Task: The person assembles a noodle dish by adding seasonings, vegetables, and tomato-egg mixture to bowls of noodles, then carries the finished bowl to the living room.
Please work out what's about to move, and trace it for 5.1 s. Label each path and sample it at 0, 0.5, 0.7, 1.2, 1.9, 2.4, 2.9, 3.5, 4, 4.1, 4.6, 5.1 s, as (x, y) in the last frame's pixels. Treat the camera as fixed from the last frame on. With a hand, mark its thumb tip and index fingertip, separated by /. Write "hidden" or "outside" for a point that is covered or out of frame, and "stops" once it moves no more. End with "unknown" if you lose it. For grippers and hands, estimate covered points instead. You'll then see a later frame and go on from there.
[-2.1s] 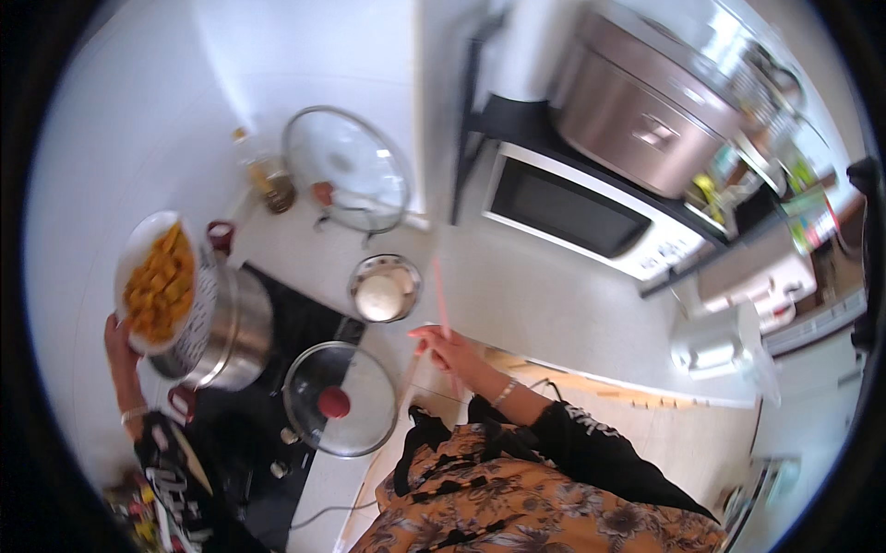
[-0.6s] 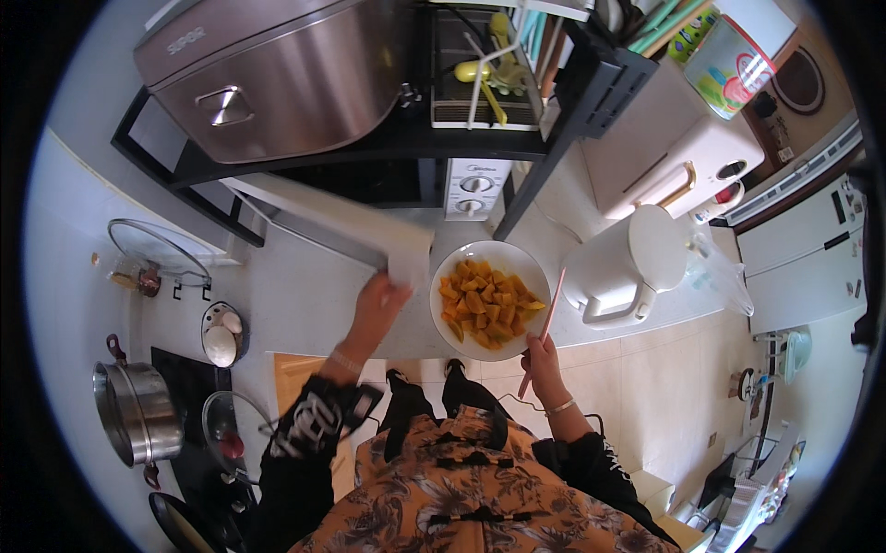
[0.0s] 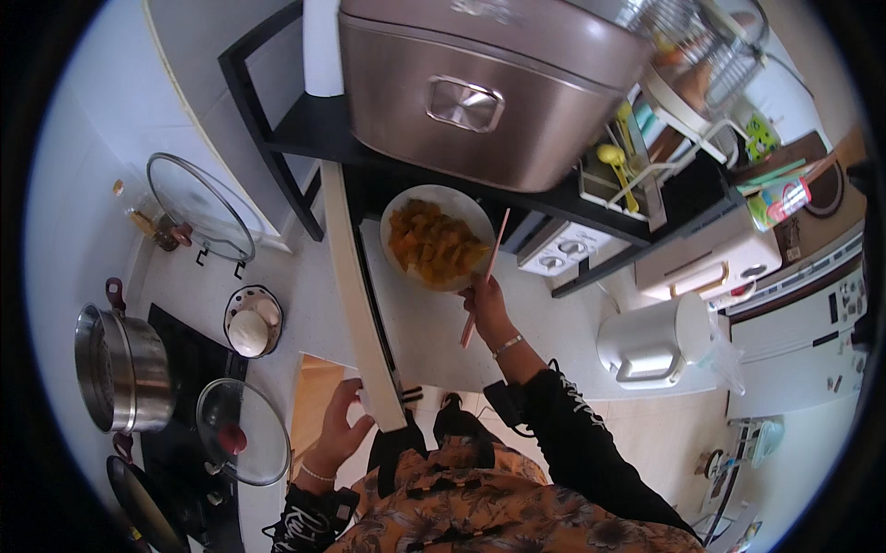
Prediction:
white plate of pumpkin chunks: (436, 238) (438, 197) stops
pair of pink chopsticks: (485, 276) (466, 255) (468, 255) (496, 267) (566, 277) (582, 262) (577, 269) (573, 290) (503, 335) (488, 340) (421, 378) (330, 487)
microwave door: (360, 293) (370, 293) (377, 292) (419, 280) (432, 224) (409, 232) stops
glass pot lid with red knob: (242, 433) (242, 433) (242, 433) (242, 433) (242, 433) (242, 433) (242, 439) (89, 400) (89, 363) (92, 364) (85, 390) (83, 396)
left hand: (376, 416)/(366, 385) (394, 422)/(386, 393) (408, 420)/(399, 392) (469, 384)/(456, 360) (528, 260)/(516, 264) (279, 383)/(262, 370) (239, 443)/(234, 437) (79, 405)/(69, 388) (73, 356)/(70, 346) (76, 352)/(73, 344) (75, 356)/(64, 342) outside
right hand: (475, 272)/(469, 274) (465, 209)/(463, 203) (468, 207)/(465, 202) (486, 260)/(479, 258) (547, 280)/(554, 278) (562, 260)/(571, 255) (577, 262)/(580, 253) (567, 302)/(559, 292) (497, 327)/(489, 330) (480, 335)/(472, 339) (410, 373)/(406, 377) (341, 495)/(339, 495)

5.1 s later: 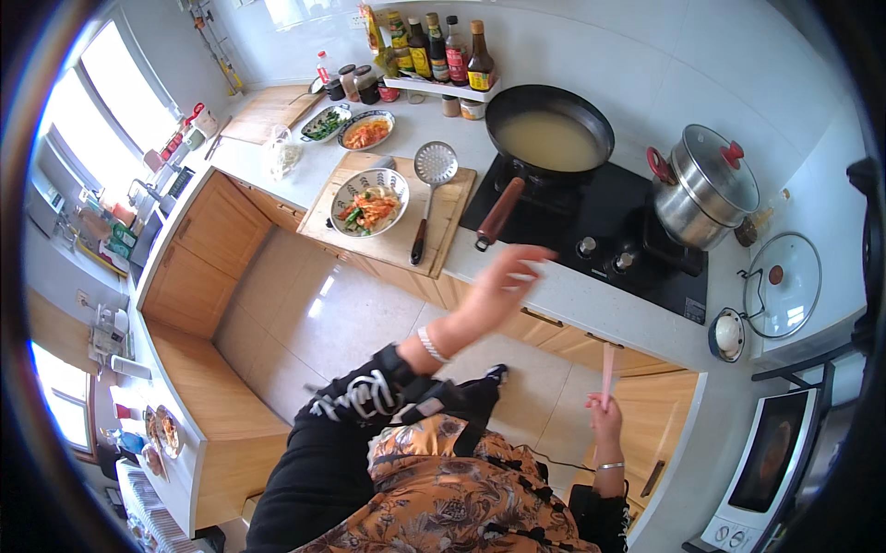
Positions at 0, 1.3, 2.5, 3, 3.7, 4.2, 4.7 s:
pair of pink chopsticks: (606, 390) (382, 383) hidden hidden hidden hidden hidden
leaf-patterned bowl of noodles: (370, 203) (402, 295) hidden hidden hidden hidden hidden
left hand: (528, 285)/(541, 256) (359, 312)/(390, 310) outside unknown
right hand: (596, 399)/(593, 395) (364, 387)/(361, 377) unknown

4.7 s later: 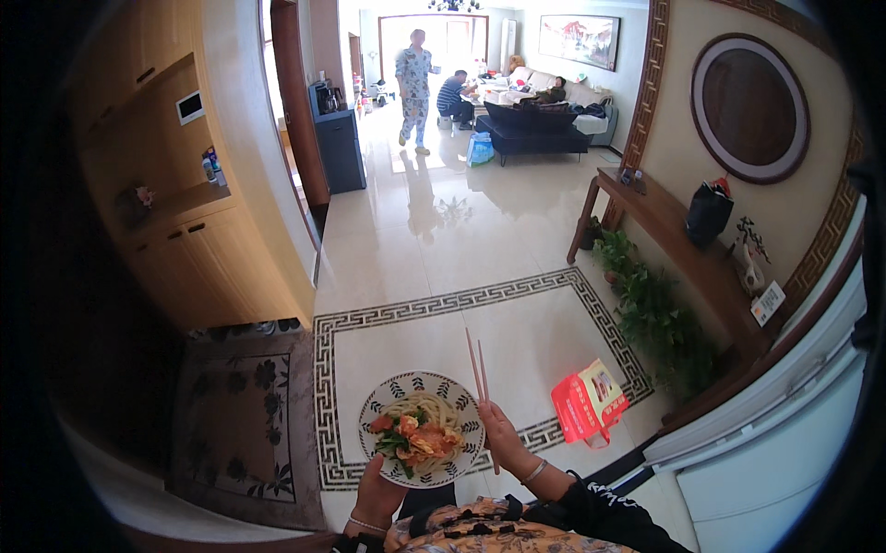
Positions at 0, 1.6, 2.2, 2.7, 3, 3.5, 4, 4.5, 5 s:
pair of pink chopsticks: (483, 398) (410, 136) (396, 125) (407, 110) (415, 104) (428, 95) (433, 87) (443, 83) (457, 80)
leaf-patterned bowl of noodles: (421, 430) (387, 142) (379, 129) (392, 115) (400, 107) (414, 96) (422, 87) (434, 83) (447, 81)
left hand: (381, 454)/(396, 434) (373, 143)/(379, 148) (368, 129)/(373, 132) (382, 116)/(387, 120) (390, 107)/(394, 111) (406, 95)/(409, 99) (413, 85)/(418, 87) (427, 82)/(430, 85) (441, 79)/(444, 83)
right hand: (483, 407)/(470, 408) (409, 136)/(405, 142) (395, 125)/(392, 129) (405, 110)/(404, 115) (412, 104)/(412, 108) (425, 95)/(425, 98) (431, 87)/(431, 89) (442, 83)/(441, 85) (456, 80)/(454, 81)

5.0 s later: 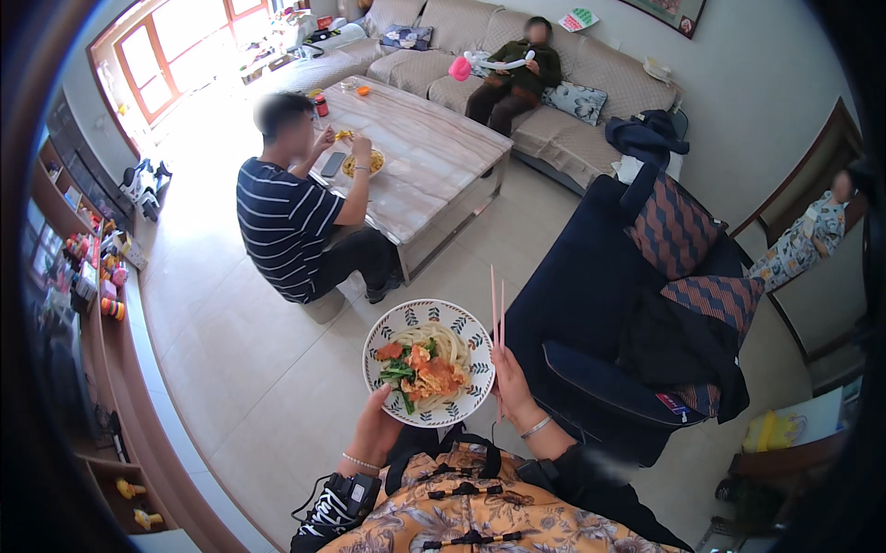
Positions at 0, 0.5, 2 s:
pair of pink chopsticks: (498, 341) (485, 251) (461, 185)
leaf-patterned bowl of noodles: (428, 364) (422, 273) (431, 198)
left hand: (385, 388)/(402, 373) (384, 282)/(398, 281) (405, 203)/(415, 208)
right hand: (497, 349)/(483, 353) (479, 266)/(468, 266) (461, 184)/(457, 191)

